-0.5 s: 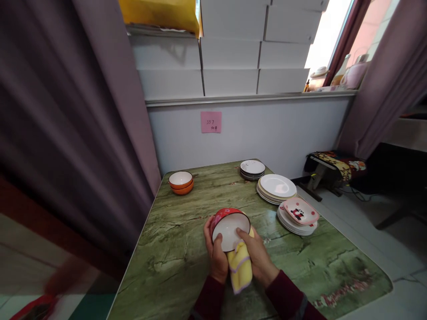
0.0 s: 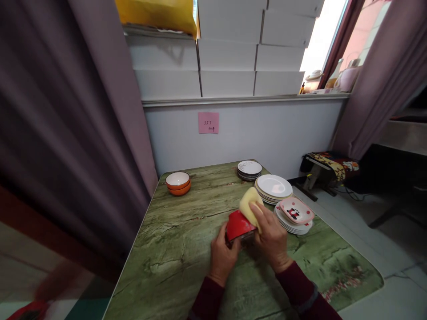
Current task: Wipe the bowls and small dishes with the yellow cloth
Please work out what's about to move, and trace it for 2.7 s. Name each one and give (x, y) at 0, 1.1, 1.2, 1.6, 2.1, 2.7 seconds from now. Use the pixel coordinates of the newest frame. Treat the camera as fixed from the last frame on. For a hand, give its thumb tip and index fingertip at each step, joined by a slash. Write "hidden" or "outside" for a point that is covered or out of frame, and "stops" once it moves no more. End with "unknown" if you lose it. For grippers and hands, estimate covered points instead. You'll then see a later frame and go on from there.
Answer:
yellow cloth: (250, 205) (255, 219) (253, 207) (246, 207) (247, 257) (252, 218)
left hand: (237, 237)/(230, 222) (235, 232)/(232, 231) (235, 236)/(233, 230) (227, 235)/(226, 228) (233, 231)/(234, 235) (226, 231)/(227, 230)
right hand: (260, 224)/(252, 206) (255, 220)/(255, 205) (258, 223)/(253, 203) (251, 223)/(247, 204) (240, 224)/(241, 216) (249, 226)/(253, 208)

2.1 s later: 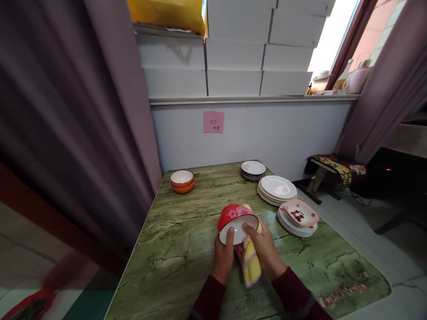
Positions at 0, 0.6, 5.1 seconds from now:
red bowl with white interior: (237, 225) (238, 225) (231, 234)
yellow cloth: (250, 257) (256, 218) (251, 252)
left hand: (236, 230)/(237, 235) (229, 230)/(230, 229) (237, 236)/(238, 250)
right hand: (244, 224)/(244, 216) (253, 226)/(257, 208) (243, 219)/(237, 218)

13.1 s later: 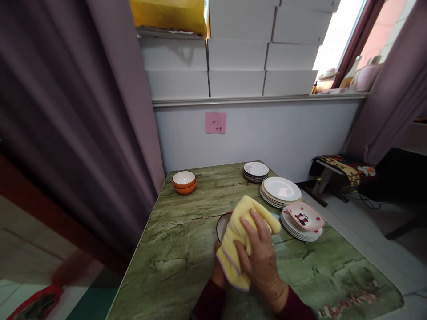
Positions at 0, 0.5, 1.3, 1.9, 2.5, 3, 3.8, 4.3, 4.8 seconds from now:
red bowl with white interior: (225, 228) (234, 228) (242, 227) (237, 235) (238, 229) (245, 233) (240, 227) stops
yellow cloth: (243, 239) (248, 238) (250, 246) (251, 228) (247, 248) (262, 231) (256, 226) (254, 242) (253, 252)
left hand: (234, 231)/(236, 227) (224, 236)/(229, 234) (239, 238)/(236, 231) (242, 247)/(237, 230) (230, 236)/(228, 232) (242, 244)/(239, 230) (236, 238)/(235, 228) (240, 237)/(234, 222) (237, 237)/(232, 219)
right hand: (241, 239)/(242, 220) (255, 234)/(254, 216) (250, 230)/(250, 230) (256, 233)/(251, 217) (246, 231)/(245, 230) (263, 233)/(261, 221) (256, 226)/(256, 213) (254, 229)/(255, 226) (248, 234)/(247, 238)

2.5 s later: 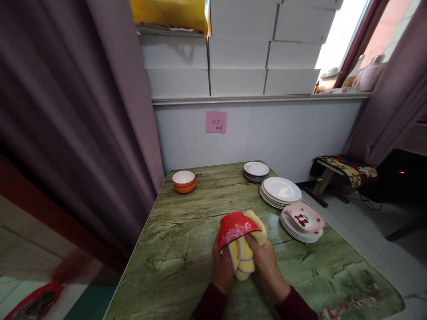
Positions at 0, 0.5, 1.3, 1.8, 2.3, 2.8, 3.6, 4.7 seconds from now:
red bowl with white interior: (237, 229) (244, 234) (240, 227) (241, 225) (238, 227) (228, 225) (241, 233) (240, 231)
yellow cloth: (246, 249) (261, 232) (255, 227) (253, 243) (252, 253) (269, 233) (248, 238) (248, 241)
left hand: (229, 236)/(227, 232) (241, 245)/(238, 230) (235, 239)/(234, 229) (238, 238)/(233, 223) (236, 238)/(231, 220) (222, 227)/(220, 218) (241, 238)/(237, 227) (245, 245)/(232, 225)
right hand: (245, 232)/(245, 230) (263, 234)/(260, 222) (255, 227)/(256, 214) (253, 230)/(254, 226) (247, 234)/(246, 239) (269, 222)/(273, 217) (244, 253)/(246, 228) (244, 247)/(238, 238)

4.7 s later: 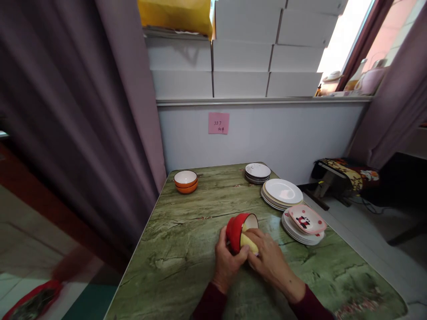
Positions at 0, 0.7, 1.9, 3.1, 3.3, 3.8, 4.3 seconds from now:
red bowl with white interior: (242, 232) (243, 241) (237, 235) (224, 200) (225, 199) (224, 202) (230, 201)
yellow cloth: (250, 242) (249, 229) (245, 228) (228, 198) (228, 197) (238, 202) (232, 208)
left hand: (246, 246)/(233, 225) (238, 235)/(239, 228) (236, 233)/(233, 223) (224, 201)/(220, 196) (224, 201)/(220, 196) (221, 200)/(220, 195) (225, 202)/(223, 198)
right hand: (246, 248)/(239, 239) (250, 233)/(252, 222) (253, 239)/(242, 229) (231, 206)/(226, 197) (230, 205)/(226, 197) (234, 196)/(230, 196) (228, 207)/(228, 206)

